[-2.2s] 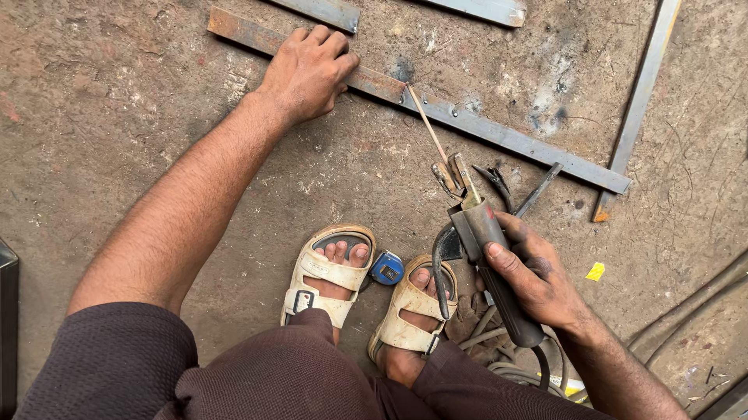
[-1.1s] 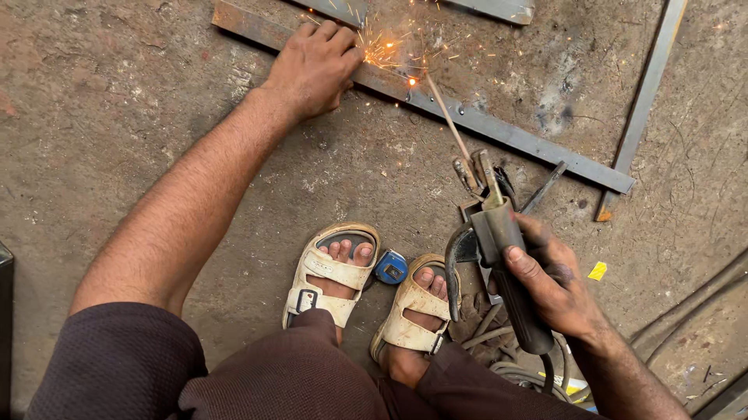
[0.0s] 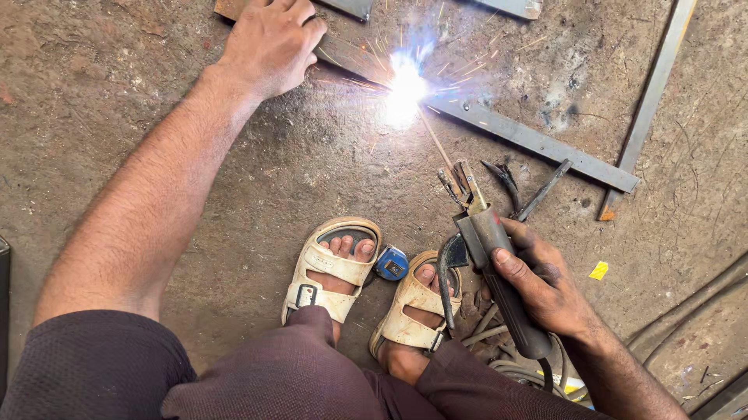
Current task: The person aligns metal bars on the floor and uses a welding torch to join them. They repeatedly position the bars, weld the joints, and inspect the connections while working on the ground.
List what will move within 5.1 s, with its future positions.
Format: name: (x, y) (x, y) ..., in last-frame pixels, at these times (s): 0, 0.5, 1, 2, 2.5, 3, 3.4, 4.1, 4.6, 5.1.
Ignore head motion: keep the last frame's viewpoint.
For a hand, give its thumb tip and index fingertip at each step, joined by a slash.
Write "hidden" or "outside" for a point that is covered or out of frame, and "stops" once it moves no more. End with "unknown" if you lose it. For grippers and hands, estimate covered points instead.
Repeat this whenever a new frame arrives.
long welded flat bar with rusty end: (425, 94) (425, 95) (426, 99) (434, 92) (454, 100) (470, 117) (499, 127) outside (529, 65) (582, 129)
welding electrode holder: (493, 257) (490, 257) (590, 246) (685, 314) stops
ground rod with cable: (540, 194) (540, 194) (540, 194) (540, 194) (540, 194) (540, 194) (540, 194) (540, 194) (540, 194) (560, 191)
left hand: (314, 60)/(316, 24) (312, 58)/(315, 27) (305, 62)/(305, 33) (266, 35)/(266, 4) (267, 44)/(260, 4) (265, 87)/(225, 82) (360, 223)/(350, 204) outside (441, 195)/(411, 170) (434, 184)/(429, 156)
right hand: (498, 257)/(488, 221) (495, 257)/(486, 222) (583, 265)/(611, 233) (574, 168)/(586, 151) (604, 181)/(621, 152) (646, 171)/(658, 170) (675, 185)/(697, 179) (631, 209)/(677, 187) (615, 202)/(637, 195) (549, 202)/(565, 196)

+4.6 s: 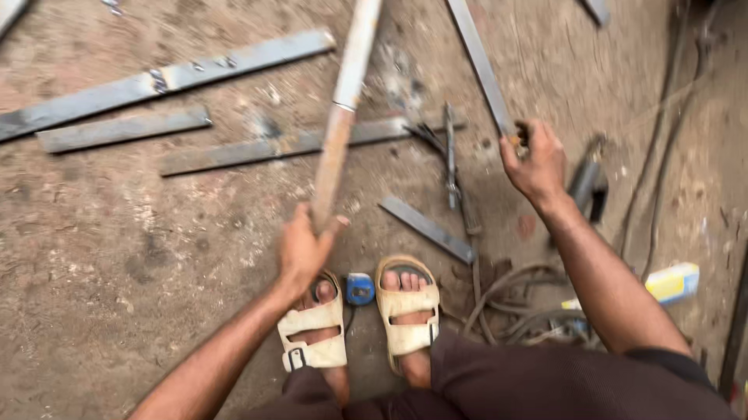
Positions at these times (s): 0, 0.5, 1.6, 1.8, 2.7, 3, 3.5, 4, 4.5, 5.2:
long welded flat bar with rusty end: (347, 93) (433, 108) (460, 130) (454, 132) (451, 135) (449, 133) (444, 132) stops
welding electrode holder: (584, 184) (584, 184) (584, 184) (584, 184) (590, 191) (606, 197) (542, 283) (516, 265) (510, 261) (506, 259)
ground rod with cable: (451, 157) (464, 160) (461, 174) (459, 171) (419, 195) stops
left hand: (347, 226)/(317, 219) (345, 218)/(329, 199) (327, 213)/(314, 193) (324, 209)/(312, 187) (320, 216)/(311, 201) (320, 213)/(311, 196) (305, 203)/(306, 186) (305, 206)/(305, 193) (309, 205)/(306, 190) (312, 207)/(307, 193)
right hand: (505, 144)/(519, 128) (459, 174)/(470, 161) (538, 183)/(548, 182) (462, 162)/(481, 148) (559, 200)/(603, 190) (605, 191)/(605, 192) (539, 293)/(525, 267) (511, 263)/(497, 251) (506, 262)/(490, 249) (503, 258)/(489, 252)

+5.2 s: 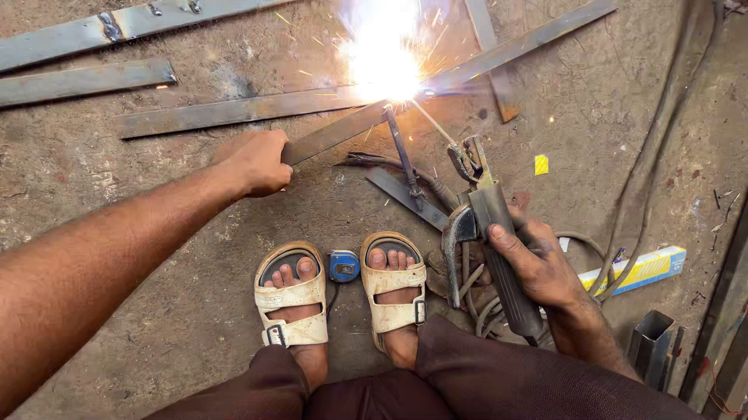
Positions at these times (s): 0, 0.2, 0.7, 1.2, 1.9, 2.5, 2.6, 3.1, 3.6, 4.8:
left hand: (283, 171)/(278, 155) (281, 171)/(278, 155) (283, 172)/(276, 155) (283, 170)/(276, 156) (280, 171)/(274, 153) (284, 172)/(274, 156) (283, 172)/(274, 157) (292, 175)/(275, 149) (300, 171)/(276, 151) (301, 173)/(275, 149)
right hand: (494, 229)/(479, 221) (495, 229)/(479, 221) (498, 229)/(482, 222) (497, 228)/(482, 220) (496, 225)/(481, 217) (496, 224)/(481, 221) (496, 223)/(482, 221) (506, 224)/(490, 222) stops

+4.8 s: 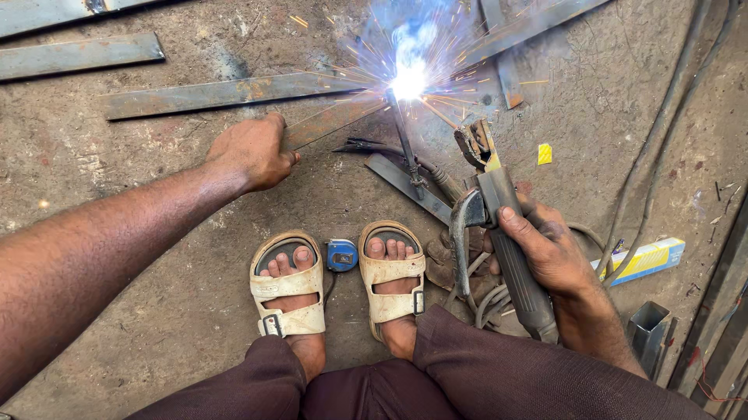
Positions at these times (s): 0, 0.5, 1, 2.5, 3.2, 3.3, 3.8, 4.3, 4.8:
welding electrode holder: (507, 226) (507, 226) (523, 235) (526, 237) (523, 238) (522, 238) (519, 235) (521, 237) (528, 235)
left hand: (298, 161)/(271, 136) (298, 160)/(273, 137) (323, 164)/(293, 166) (315, 147)/(290, 148) (311, 133)/(301, 159) (312, 133)/(300, 159) (314, 134)/(304, 156) (314, 134)/(300, 163) (316, 136)/(304, 165)
right hand: (507, 210)/(493, 212) (509, 213)/(491, 210) (526, 231)/(507, 225) (529, 236)/(510, 226) (526, 235)/(505, 221) (524, 234)/(504, 223) (521, 235)/(502, 224) (524, 236)/(504, 220) (527, 238)/(508, 215)

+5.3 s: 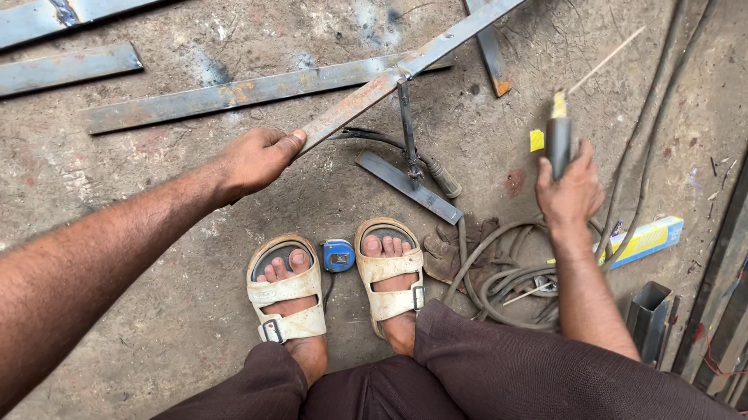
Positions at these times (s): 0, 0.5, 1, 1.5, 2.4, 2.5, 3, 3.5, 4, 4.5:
welding electrode holder: (560, 146) (560, 162) (560, 162) (560, 162) (560, 162) (560, 162) (560, 162) (558, 163) (521, 222) (502, 234)
short flat steel bar: (409, 188) (397, 179) (410, 212) (444, 123) (460, 116) (445, 120) (486, 128) (446, 124) stops
left hand: (300, 134)/(287, 153) (300, 130)/(285, 164) (298, 133)/(282, 169) (299, 138)/(285, 174) (298, 140)/(281, 179) (295, 140)/(280, 180) (300, 144)/(285, 157) (303, 142)/(291, 179) (296, 138)/(282, 177) (297, 139)/(283, 180)
right hand: (540, 155)/(579, 136) (416, 209)/(431, 189) (419, 237)/(413, 220) (440, 160)/(451, 153) (450, 155)/(464, 151) (449, 159)/(461, 152) (477, 155)/(485, 148) (548, 155)/(588, 154) (523, 236)/(515, 218) (491, 224)/(475, 218)

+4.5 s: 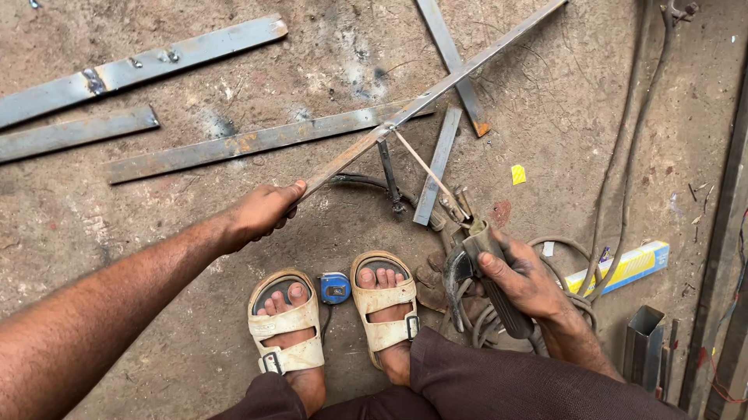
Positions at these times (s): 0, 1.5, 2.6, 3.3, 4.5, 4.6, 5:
welding electrode holder: (491, 266) (488, 262) (482, 234) (477, 230) (469, 232) stops
left hand: (302, 183)/(289, 220) (303, 181)/(290, 220) (302, 189)/(273, 197) stops
right hand: (482, 256)/(468, 251) (482, 253)/(469, 250) (479, 209)/(462, 223) (472, 209)/(460, 225) (466, 211)/(449, 222) stops

